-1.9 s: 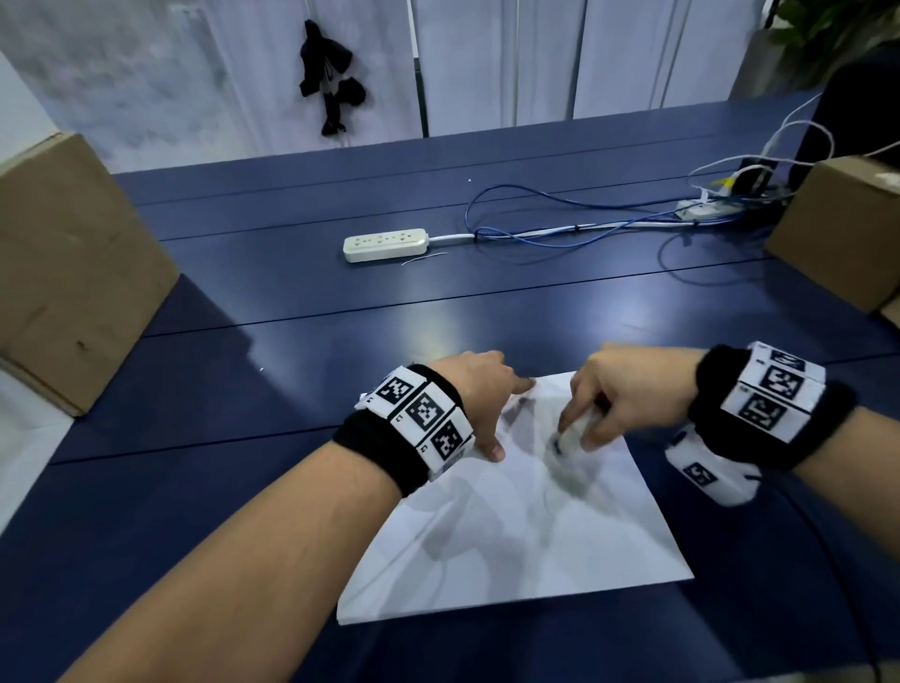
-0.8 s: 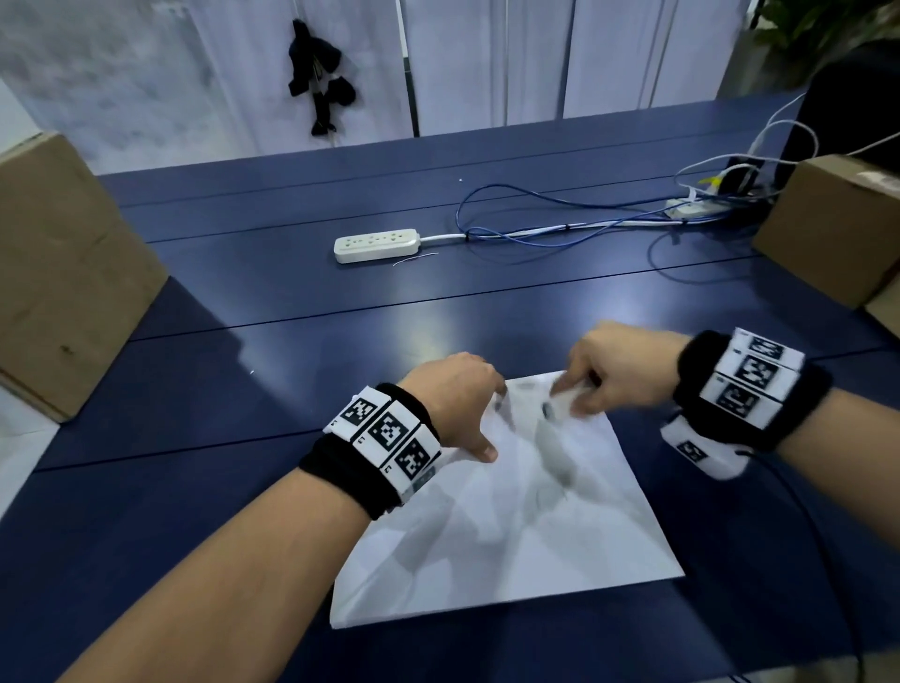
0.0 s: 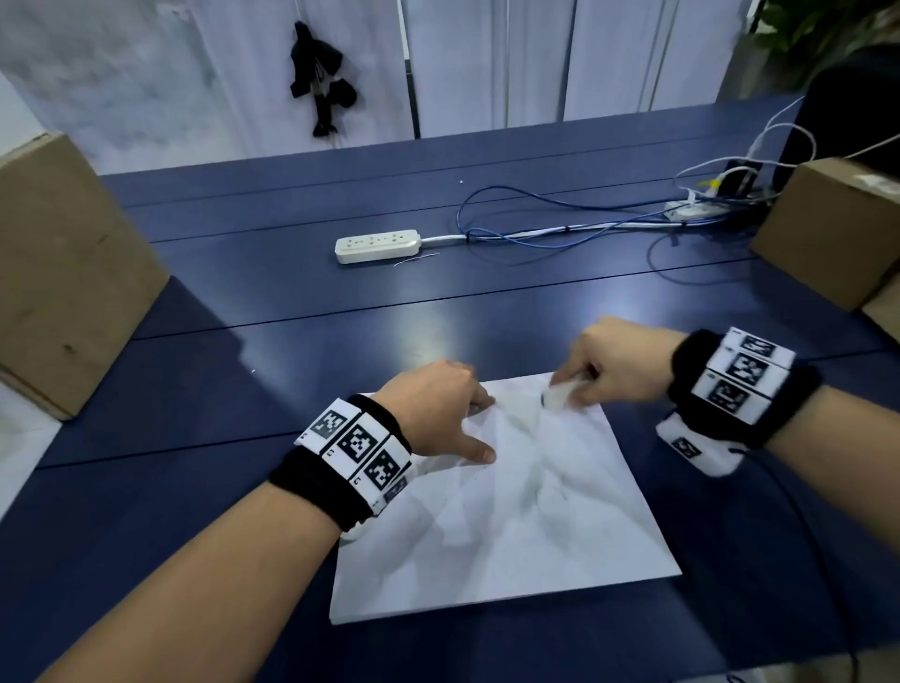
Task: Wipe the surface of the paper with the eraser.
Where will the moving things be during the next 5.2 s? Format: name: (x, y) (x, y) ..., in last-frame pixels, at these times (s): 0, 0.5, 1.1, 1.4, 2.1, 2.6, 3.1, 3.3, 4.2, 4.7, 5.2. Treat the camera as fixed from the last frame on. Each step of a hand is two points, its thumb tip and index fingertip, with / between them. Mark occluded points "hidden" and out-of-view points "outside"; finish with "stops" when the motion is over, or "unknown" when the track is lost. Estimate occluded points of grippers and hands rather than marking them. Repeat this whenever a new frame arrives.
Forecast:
small white eraser: (558, 394) (569, 423) (560, 372) (557, 395) (576, 423) (554, 378) (542, 377) (556, 413) (563, 381) (564, 379) (579, 417)
right hand: (572, 404)/(546, 395) (572, 427)/(552, 415) (564, 378)/(549, 370) (569, 400)/(549, 393) (584, 431)/(556, 421) (560, 388)/(543, 381) (545, 384)/(535, 379) (569, 420)/(539, 408) (571, 394)/(547, 383) (570, 388)/(549, 376) (586, 416)/(562, 405)

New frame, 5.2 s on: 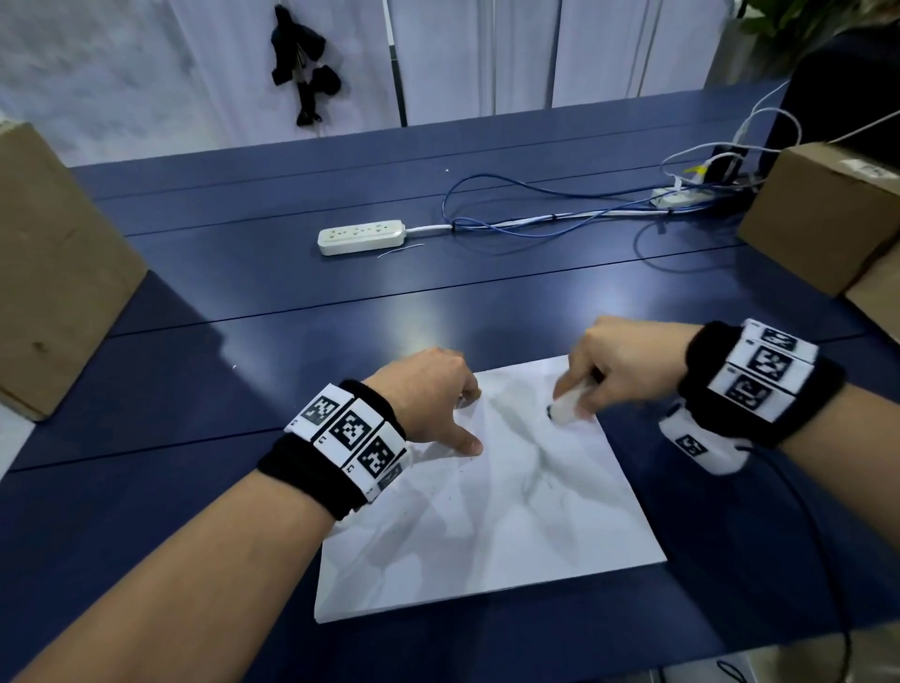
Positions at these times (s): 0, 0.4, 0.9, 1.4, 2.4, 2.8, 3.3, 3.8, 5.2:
small white eraser: (565, 407) (576, 414) (564, 387) (565, 391) (565, 406) (569, 415) (567, 397) (565, 369) (569, 391)
left hand: (479, 450)/(449, 414) (477, 450)/(447, 415) (503, 451)/(516, 387) (501, 466)/(522, 379) (502, 463)/(522, 374) (501, 464)/(521, 375) (503, 465)/(521, 378) (503, 464)/(523, 378) (502, 468)/(525, 372)
right hand: (572, 406)/(548, 395) (579, 423)/(553, 409) (570, 389)/(554, 377) (574, 397)/(572, 385) (578, 408)/(579, 399) (585, 417)/(583, 408) (574, 400)/(577, 391) (566, 378)/(573, 366) (579, 398)/(580, 388)

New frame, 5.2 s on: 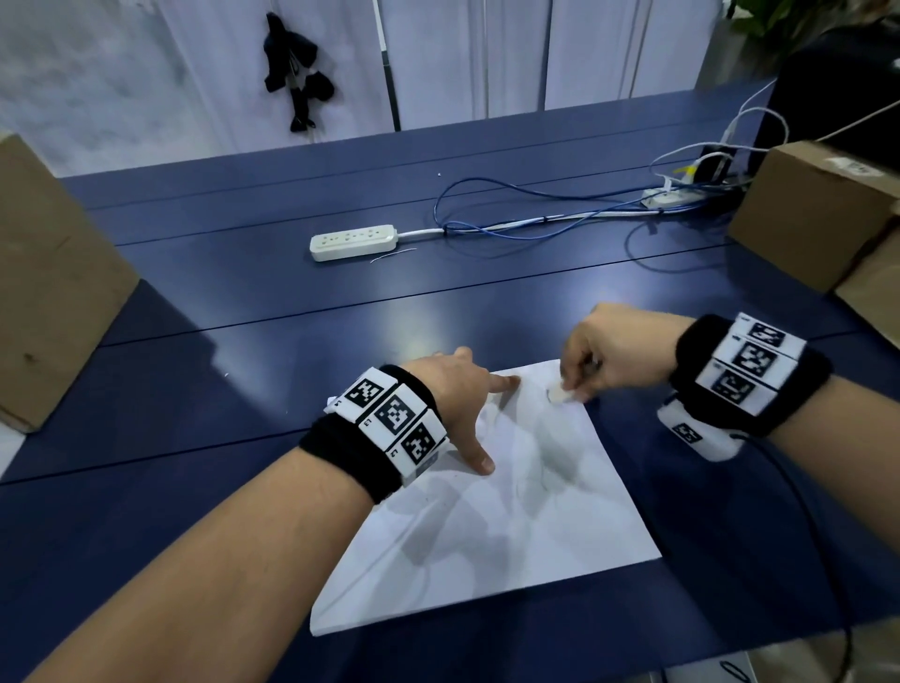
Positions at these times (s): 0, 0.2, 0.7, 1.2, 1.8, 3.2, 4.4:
small white eraser: (560, 393) (555, 379) (559, 384) (570, 408) (565, 406) (571, 401) (540, 465)
left hand: (493, 472)/(516, 375) (495, 471)/(518, 375) (496, 468)/(517, 373) (496, 471)/(514, 375) (494, 470)/(514, 374) (496, 470)/(515, 375) (497, 512)/(470, 434)
right hand: (569, 400)/(570, 390) (559, 387)/(561, 375) (570, 390)/(569, 380) (588, 412)/(581, 405) (576, 409)/(573, 397) (586, 405)/(581, 399) (562, 481)/(540, 460)

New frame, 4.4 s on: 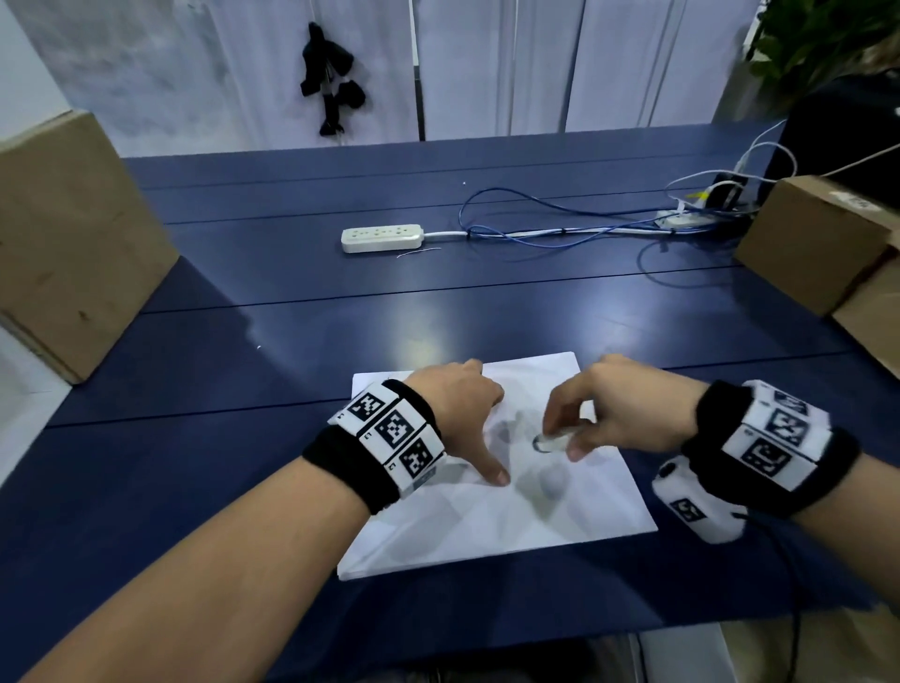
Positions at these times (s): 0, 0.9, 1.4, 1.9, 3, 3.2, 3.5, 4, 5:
small white eraser: (551, 442) (530, 439) (537, 490) (546, 521) (543, 475) (539, 474) (547, 502) (535, 436) (555, 516)
left hand: (508, 484)/(485, 415) (498, 509)/(494, 404) (498, 509)/(498, 392) (499, 508)/(493, 394) (456, 520)/(472, 410) stops
right hand: (571, 458)/(551, 438) (543, 440)/(528, 438) (547, 484)/(535, 490) (557, 532)/(546, 530) (553, 479)/(551, 477) (540, 477)/(537, 472) (555, 509)/(555, 506) (534, 450)/(544, 449) (563, 512)/(556, 512)

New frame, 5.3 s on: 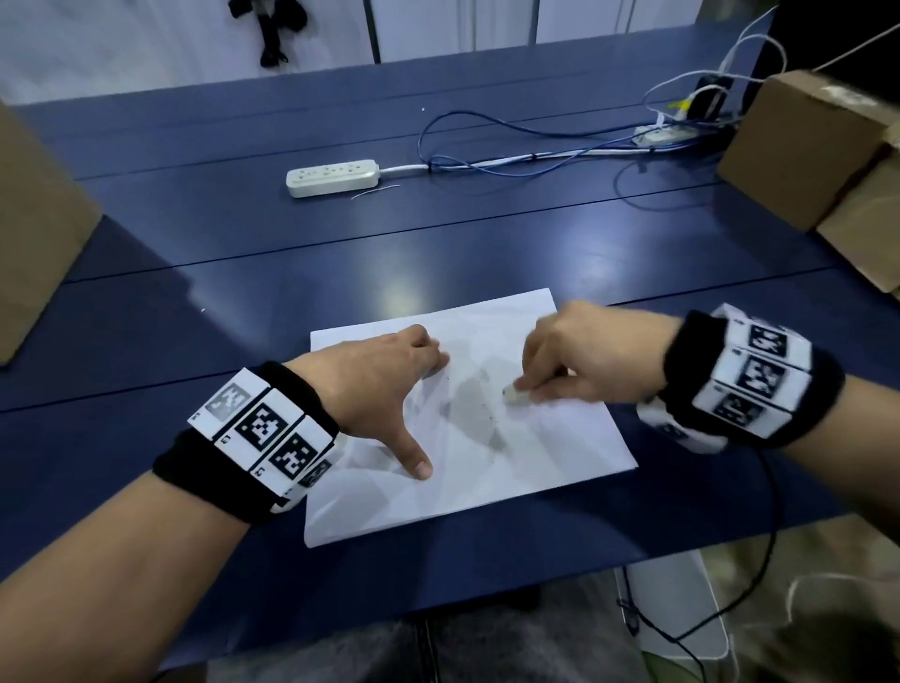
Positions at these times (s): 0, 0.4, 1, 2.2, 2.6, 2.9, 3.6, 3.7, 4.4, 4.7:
small white eraser: (516, 393) (519, 404) (530, 424) (528, 403) (532, 404) (552, 457) (547, 431) (561, 462) (540, 405) (536, 371)
left hand: (429, 477)/(445, 357) (430, 478)/(443, 361) (428, 478)/(447, 363) (466, 460)/(477, 372) (465, 461)/(468, 383) (461, 462)/(467, 383) (463, 463)/(477, 379) (461, 464)/(474, 382) (491, 468)/(496, 379) (494, 468)/(498, 381)
right hand: (516, 395)/(522, 397) (524, 408)/(521, 407) (537, 427)/(524, 419) (539, 413)/(524, 406) (541, 409)/(525, 405) (561, 462)/(546, 456) (559, 431)/(552, 430) (572, 466)/(557, 461) (557, 407)/(540, 402) (547, 375)/(534, 373)

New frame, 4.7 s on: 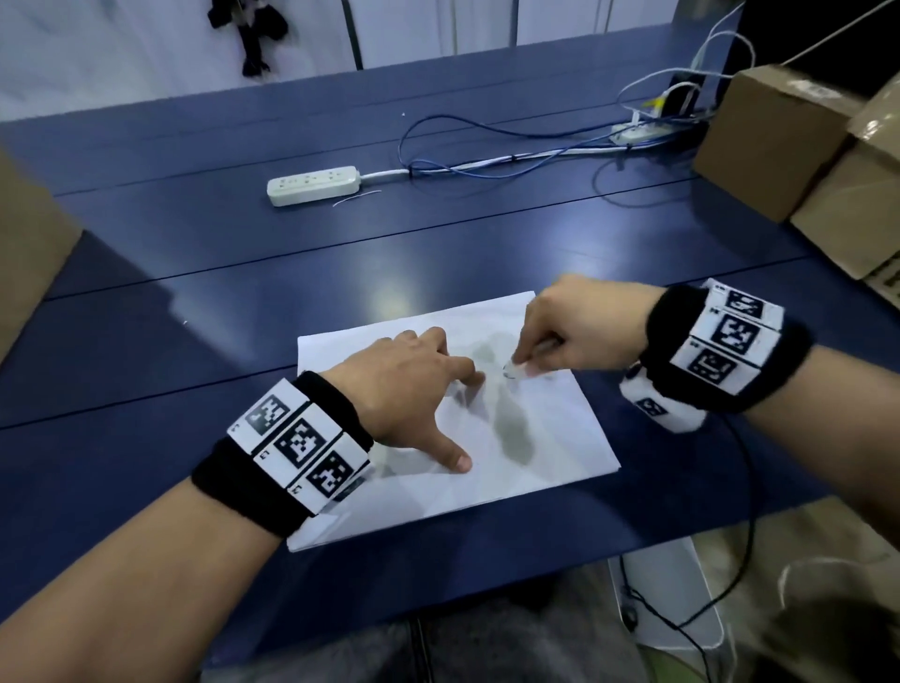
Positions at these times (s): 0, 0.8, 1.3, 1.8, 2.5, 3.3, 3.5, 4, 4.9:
small white eraser: (516, 370) (522, 383) (527, 397) (540, 461) (524, 374) (527, 369) (547, 439) (544, 409) (541, 363)
right hand: (527, 374)/(515, 372) (537, 387)/(518, 384) (543, 402)/(534, 400) (556, 466)/(539, 459) (536, 380)/(522, 374) (540, 372)/(522, 365) (563, 443)/(542, 434) (556, 410)/(536, 400) (547, 372)/(534, 364)

